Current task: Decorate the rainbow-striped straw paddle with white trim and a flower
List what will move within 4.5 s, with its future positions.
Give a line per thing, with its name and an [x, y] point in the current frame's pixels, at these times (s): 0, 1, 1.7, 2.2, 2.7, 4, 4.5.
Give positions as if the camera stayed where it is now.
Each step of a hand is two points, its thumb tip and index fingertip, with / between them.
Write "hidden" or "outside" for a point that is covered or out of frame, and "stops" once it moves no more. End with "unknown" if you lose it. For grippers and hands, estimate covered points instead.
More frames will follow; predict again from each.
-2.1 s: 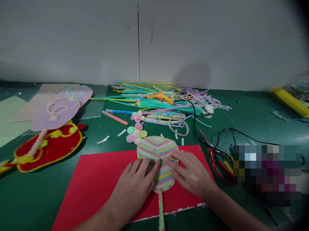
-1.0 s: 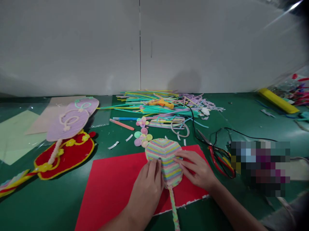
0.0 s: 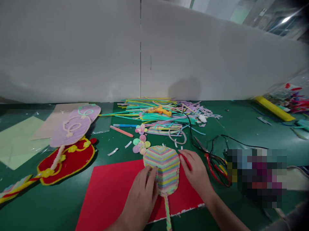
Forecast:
rainbow-striped paddle fan: [163, 169] [160, 174] [160, 174] [162, 174] [158, 157] stops
large pastel five-petal flower: [141, 144] [139, 136] [164, 154] [168, 153] [167, 142] [176, 137] [174, 123]
left hand: [153, 184]/[157, 170] [135, 141]/[134, 139] [142, 156]/[143, 150] [147, 154]/[145, 155] [163, 153]/[160, 151] [134, 165]/[129, 152] [139, 142]/[139, 141]
right hand: [183, 160]/[179, 153] [180, 158]/[177, 152] [172, 155]/[172, 145] [178, 153]/[176, 142] [176, 149]/[178, 133] [179, 138]/[177, 140] [178, 123]/[176, 127]

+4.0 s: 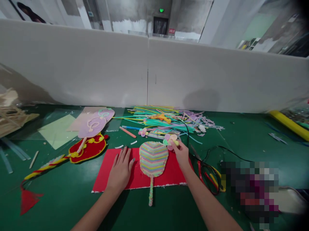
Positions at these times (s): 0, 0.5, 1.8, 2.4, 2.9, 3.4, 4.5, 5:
large pastel five-petal flower: [170, 141] [166, 128] [154, 128] [151, 128] [151, 130] [172, 141] [168, 151] [151, 150]
left hand: [133, 160]/[131, 149] [136, 139]/[138, 139] [148, 133]/[148, 132] [147, 134]/[145, 135] [146, 132]/[146, 128] [135, 148]/[135, 148] [134, 153]/[134, 152] [145, 148]/[145, 143]
right hand: [172, 142]/[171, 144] [168, 129]/[168, 132] [155, 127]/[154, 126] [152, 128]/[152, 128] [151, 128]/[151, 129] [174, 140]/[175, 139] [173, 150]/[172, 150] [155, 146]/[154, 147]

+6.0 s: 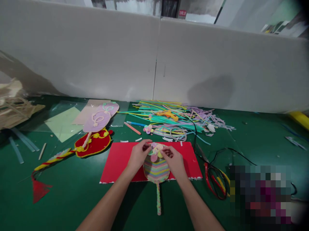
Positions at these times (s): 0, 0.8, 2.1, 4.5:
left hand: [151, 147]/[153, 142] [151, 145]/[153, 141] [169, 146]/[167, 133] [164, 142]/[163, 131]
right hand: [161, 151]/[162, 152] [162, 155]/[162, 155] [176, 137]/[171, 137] unknown

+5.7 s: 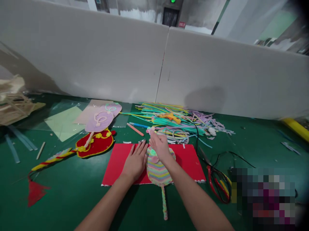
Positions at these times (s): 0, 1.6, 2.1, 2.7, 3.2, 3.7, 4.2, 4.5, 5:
left hand: [147, 155]/[149, 145] [140, 153]/[146, 143] [140, 152]/[145, 142] [140, 152]/[145, 142] [156, 161]/[156, 146] [145, 153]/[148, 143] [129, 147]/[133, 141] [133, 147]/[137, 141] [133, 147]/[138, 142]
right hand: [149, 133]/[154, 146] [160, 123]/[165, 138] [154, 129]/[160, 145] [147, 133]/[155, 148] [163, 125]/[168, 139] [157, 126]/[164, 140] [147, 132]/[155, 145] [142, 142]/[152, 154] [166, 129]/[171, 145]

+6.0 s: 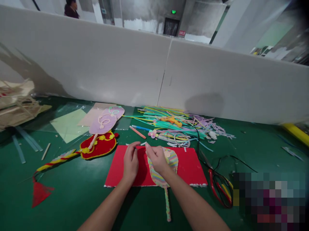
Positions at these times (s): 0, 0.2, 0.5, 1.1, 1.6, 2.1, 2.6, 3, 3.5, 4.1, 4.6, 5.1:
rainbow-striped paddle fan: [163, 167] [163, 167] [163, 167] [163, 167] [163, 167] [163, 167] [163, 167] [167, 167] [169, 169] [167, 170] [162, 169] [162, 170]
left hand: [136, 149]/[140, 144] [136, 149]/[140, 144] [136, 149]/[140, 144] [137, 149]/[141, 144] [136, 149]/[141, 144] [137, 149]/[141, 144] [146, 152]/[149, 148] [152, 153]/[151, 153] [159, 154]/[157, 152] [151, 151]/[150, 143] [165, 179]/[165, 160] [160, 171]/[159, 157]
right hand: [145, 146]/[155, 158] [154, 141]/[161, 156] [161, 135]/[167, 150] [156, 137]/[165, 149] [161, 133]/[168, 146] [144, 148]/[154, 161] [177, 146]/[185, 158] [179, 156]/[179, 152] [177, 155]/[176, 153] [178, 150]/[177, 148] [157, 131]/[164, 143] [157, 132]/[164, 144]

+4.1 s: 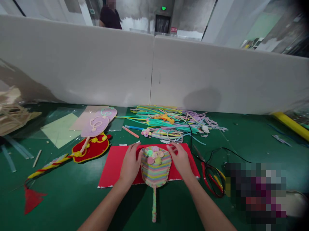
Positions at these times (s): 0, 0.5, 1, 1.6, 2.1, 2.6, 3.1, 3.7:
rainbow-striped paddle fan: [156, 166] [154, 166] [154, 167] [153, 168] [157, 168] [156, 158] [151, 156] [153, 167]
large pastel five-petal flower: [155, 157] [155, 157] [155, 157] [155, 157] [155, 157] [152, 145] hidden hidden
left hand: [143, 150]/[142, 142] [158, 175]/[157, 157] [153, 168]/[152, 154] [140, 160]/[141, 152] [141, 157]/[143, 157] [143, 156]/[138, 149] [146, 153]/[149, 143] [143, 155]/[151, 149]
right hand: [169, 147]/[169, 145] [146, 129]/[155, 141] [147, 131]/[155, 142] [148, 144]/[156, 156] [174, 159]/[175, 155] [177, 159]/[173, 157] [158, 173]/[150, 161] [178, 150]/[174, 144]

